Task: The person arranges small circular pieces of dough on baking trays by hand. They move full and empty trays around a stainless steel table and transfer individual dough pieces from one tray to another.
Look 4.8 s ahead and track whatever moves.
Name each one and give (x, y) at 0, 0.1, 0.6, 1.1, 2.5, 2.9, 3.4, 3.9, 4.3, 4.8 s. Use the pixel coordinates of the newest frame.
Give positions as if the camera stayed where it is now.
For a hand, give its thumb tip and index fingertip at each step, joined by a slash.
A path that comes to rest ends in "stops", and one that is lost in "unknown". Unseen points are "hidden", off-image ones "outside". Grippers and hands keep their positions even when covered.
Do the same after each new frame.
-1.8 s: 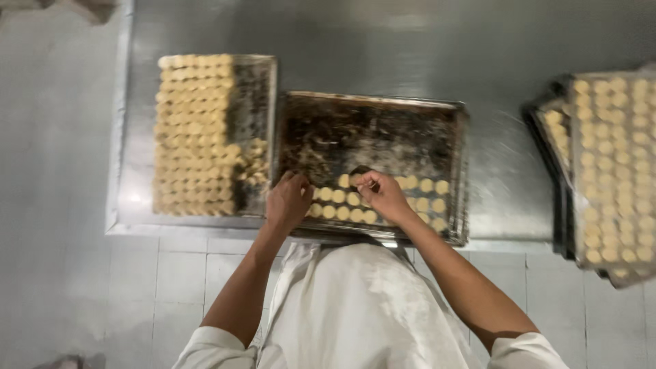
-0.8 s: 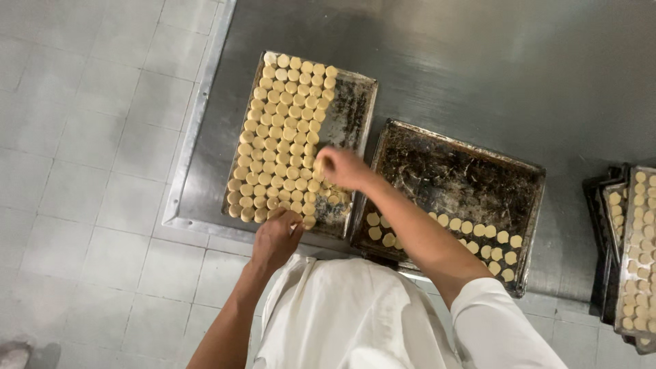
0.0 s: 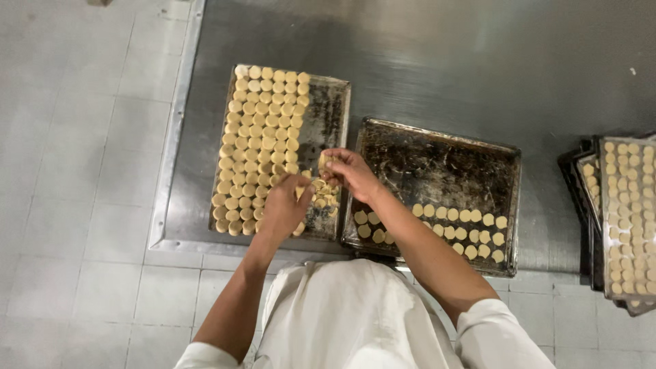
stack of round dough pieces: (325, 164) (334, 167) (411, 177) (415, 188) (379, 183) (388, 174) (404, 175) (422, 180) (432, 180) (466, 177)
left hand: (311, 187)/(308, 181) (321, 178)/(316, 174) (352, 173)/(354, 172) (395, 191)/(389, 188) (368, 180)/(366, 181) (378, 171)/(376, 172) (389, 174)/(387, 173) (412, 178)/(402, 178) (417, 178)/(409, 174) (439, 177)/(432, 175)
right hand: (327, 167)/(324, 155) (332, 172)/(330, 160) (405, 177)/(404, 168) (403, 195)/(404, 184) (375, 182)/(375, 175) (382, 175)/(384, 178) (400, 174)/(400, 180) (417, 181)/(415, 182) (427, 181)/(425, 183) (451, 182)/(451, 169)

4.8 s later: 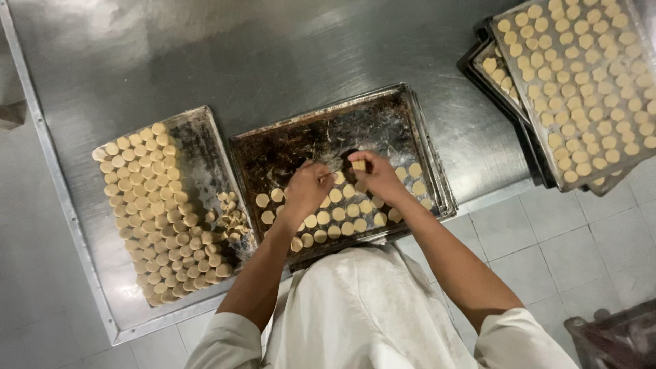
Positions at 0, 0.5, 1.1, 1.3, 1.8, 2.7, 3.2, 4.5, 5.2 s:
stack of round dough pieces: (358, 165) (372, 164) (368, 164) (373, 165) (386, 164) (413, 152) (420, 143) (376, 153) (351, 162)
left hand: (333, 176)/(329, 175) (347, 162)/(347, 163) (342, 170)/(341, 170) (344, 171)/(337, 172) (376, 165)/(363, 167) (407, 151)/(396, 153) (417, 140)/(415, 142) (351, 148)/(349, 150) (342, 164)/(341, 163)
right hand: (352, 172)/(349, 158) (371, 172)/(369, 158) (371, 163)/(369, 159) (372, 163)/(369, 158) (385, 168)/(383, 157) (413, 152)/(413, 145) (423, 145)/(421, 137) (378, 149)/(378, 152) (356, 163)/(347, 166)

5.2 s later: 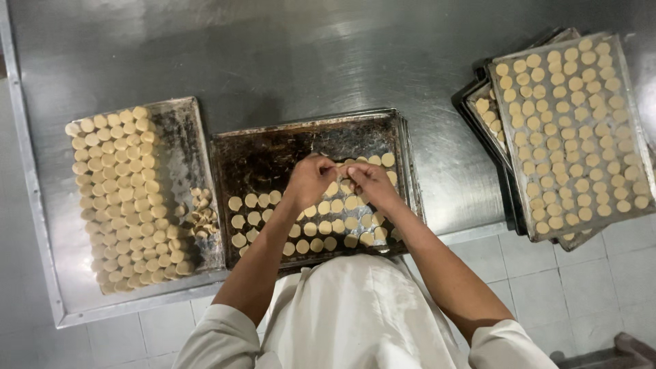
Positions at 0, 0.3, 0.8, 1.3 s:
short stack of round dough pieces: (171, 232) (171, 232) (171, 232) (215, 227)
left hand: (336, 171)/(334, 170) (301, 169)/(289, 180) (248, 255)/(246, 255) (197, 295)/(195, 292)
right hand: (349, 171)/(340, 173) (349, 179)/(344, 175) (247, 217)/(242, 205) (226, 230)/(219, 219)

